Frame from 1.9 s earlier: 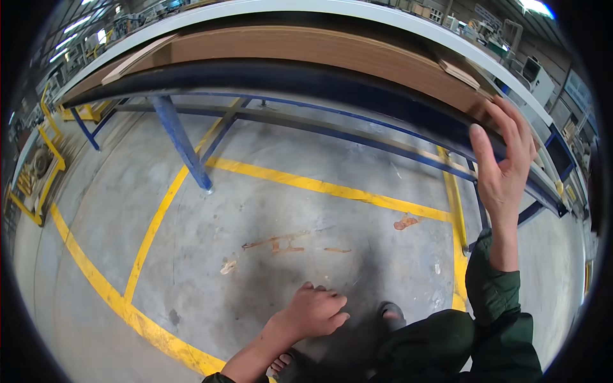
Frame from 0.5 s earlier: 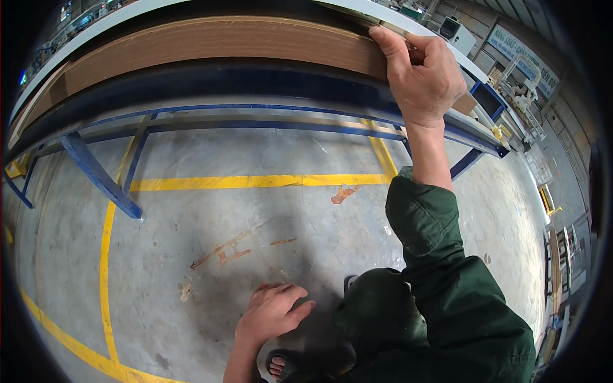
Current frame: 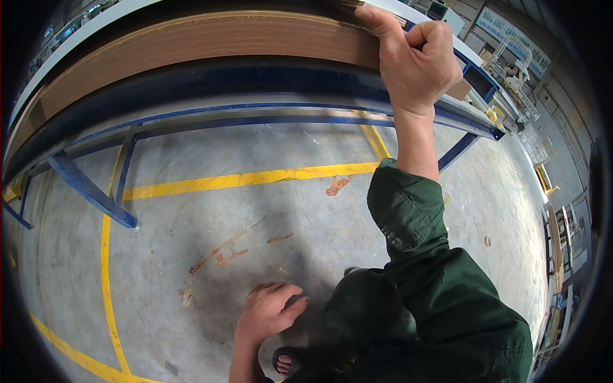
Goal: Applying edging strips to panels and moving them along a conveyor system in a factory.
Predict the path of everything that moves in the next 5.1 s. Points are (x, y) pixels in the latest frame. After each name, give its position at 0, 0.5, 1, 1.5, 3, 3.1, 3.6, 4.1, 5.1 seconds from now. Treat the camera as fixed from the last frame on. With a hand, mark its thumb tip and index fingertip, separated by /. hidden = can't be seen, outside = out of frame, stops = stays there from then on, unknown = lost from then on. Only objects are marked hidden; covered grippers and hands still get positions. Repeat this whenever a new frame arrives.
left hand: (306, 302)/(298, 295) (309, 301)/(302, 293) (311, 299)/(303, 294) (311, 298)/(304, 290) (312, 295)/(304, 291) (311, 295)/(303, 290) (264, 281)/(258, 277) unknown
right hand: (358, 13)/(411, 47) (356, 9)/(412, 50) (360, 9)/(416, 50) (355, 16)/(406, 51) (362, 9)/(415, 50) (362, 7)/(415, 50) (377, 18)/(407, 52) (371, 20)/(404, 51) (368, 20)/(400, 53)

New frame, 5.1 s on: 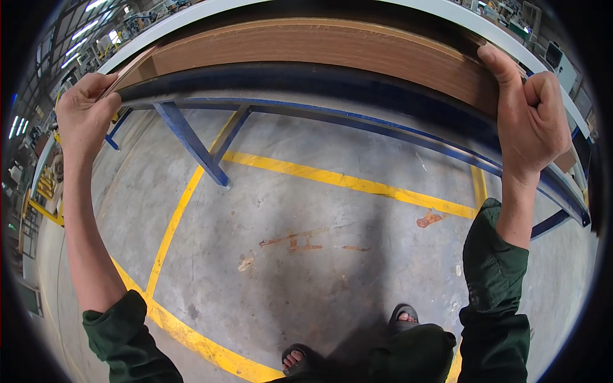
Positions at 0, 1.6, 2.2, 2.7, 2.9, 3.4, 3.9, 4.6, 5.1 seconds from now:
long plywood strip: (126, 71) (126, 65) (132, 68) (128, 71) (136, 62) hidden hidden (423, 118) (425, 124)
plywood spacer strip: (479, 42) (484, 42) (483, 43) (484, 42) (486, 42) (519, 65) (533, 77) (510, 64) (486, 56)
right hand: (493, 59)/(521, 104) (497, 64)/(519, 101) (494, 61)/(516, 99) (499, 61)/(517, 98) (500, 59)/(519, 101) (487, 43)/(539, 110) (544, 84)/(542, 112) (487, 52)/(523, 103) (460, 81)/(507, 67)

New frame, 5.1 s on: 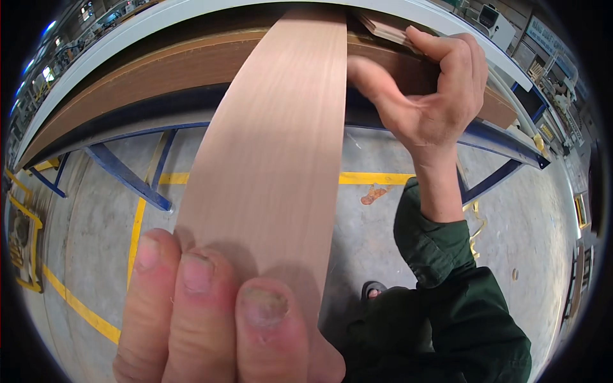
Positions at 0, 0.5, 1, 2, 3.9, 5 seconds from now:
long plywood strip: (278, 139) (321, 124) (362, 109) (363, 100) (78, 170) (320, 93)
plywood spacer strip: (385, 30) hidden hidden hidden (426, 26) (392, 34)
left hand: (275, 291)/(274, 265) (318, 327)/(234, 295) (329, 348)/(228, 316) (350, 339)/(292, 320) outside/(109, 379) (318, 153)/(343, 111)
right hand: (357, 62)/(412, 35) (385, 61)/(441, 35) (400, 95)/(424, 37) (393, 92)/(414, 35) (399, 9)/(439, 37) (392, 57)/(421, 45)

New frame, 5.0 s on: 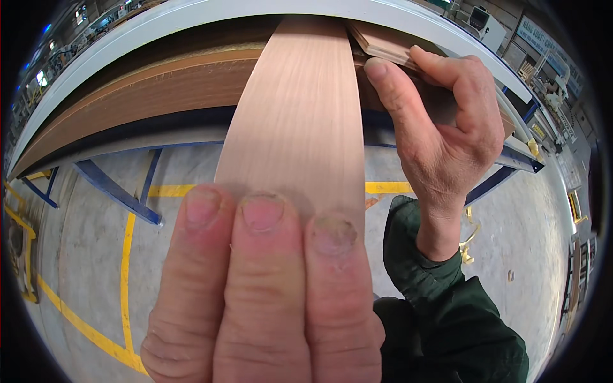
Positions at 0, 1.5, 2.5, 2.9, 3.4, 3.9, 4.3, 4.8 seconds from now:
long plywood strip: (299, 120) outside (312, 77) (327, 92) stops
plywood spacer strip: (383, 45) outside outside outside outside outside hidden hidden
left hand: (289, 212)/(315, 167) (377, 312)/(241, 179) (324, 370)/(181, 295) (221, 371)/(145, 298) outside outside outside (540, 290)/(524, 304)
right hand: (383, 70)/(417, 56) (437, 133)/(427, 146) (477, 218)/(463, 235) (532, 268)/(526, 274) (539, 270)/(528, 284) (562, 304)/(550, 317) unknown

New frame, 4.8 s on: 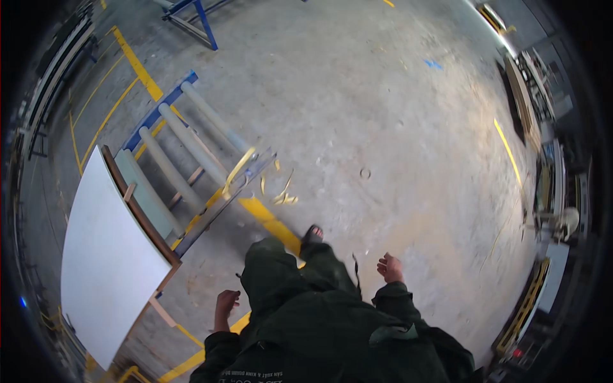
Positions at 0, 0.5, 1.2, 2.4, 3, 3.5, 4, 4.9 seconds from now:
left hand: (237, 291)/(237, 293) (286, 194)/(288, 202) (225, 104)/(229, 106) (115, 128)/(115, 129) (122, 122)/(124, 124) (113, 130)/(115, 131) (114, 127)/(116, 128) (92, 164)/(96, 169)
right hand: (387, 253)/(383, 256) (392, 170)/(399, 174) (281, 16)/(284, 20) (84, 156)/(89, 154) (95, 184)/(102, 182) (96, 180)/(94, 177) (97, 181)/(92, 176) (92, 184)/(92, 176)

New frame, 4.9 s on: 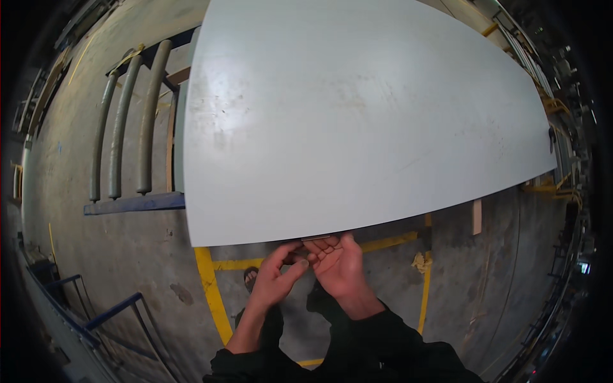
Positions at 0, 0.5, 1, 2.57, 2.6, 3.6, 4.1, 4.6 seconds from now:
plywood spacer strip: (321, 238) (317, 223) (312, 222) (288, 214) (289, 213) (295, 220) (288, 238) (312, 238)
left hand: (303, 264)/(303, 244) (320, 265)/(322, 239) (315, 280)/(329, 251) (303, 272)/(298, 269) (303, 273)/(297, 269) (299, 280)/(301, 219) (306, 280)/(317, 214) (292, 257)/(309, 235)
right hand: (345, 228)/(324, 236) (354, 242)/(335, 228) (337, 235)/(338, 237) (313, 234)/(328, 228) (313, 234)/(329, 229) (308, 242)/(322, 232) (236, 196)/(244, 188) (319, 224)/(328, 235)

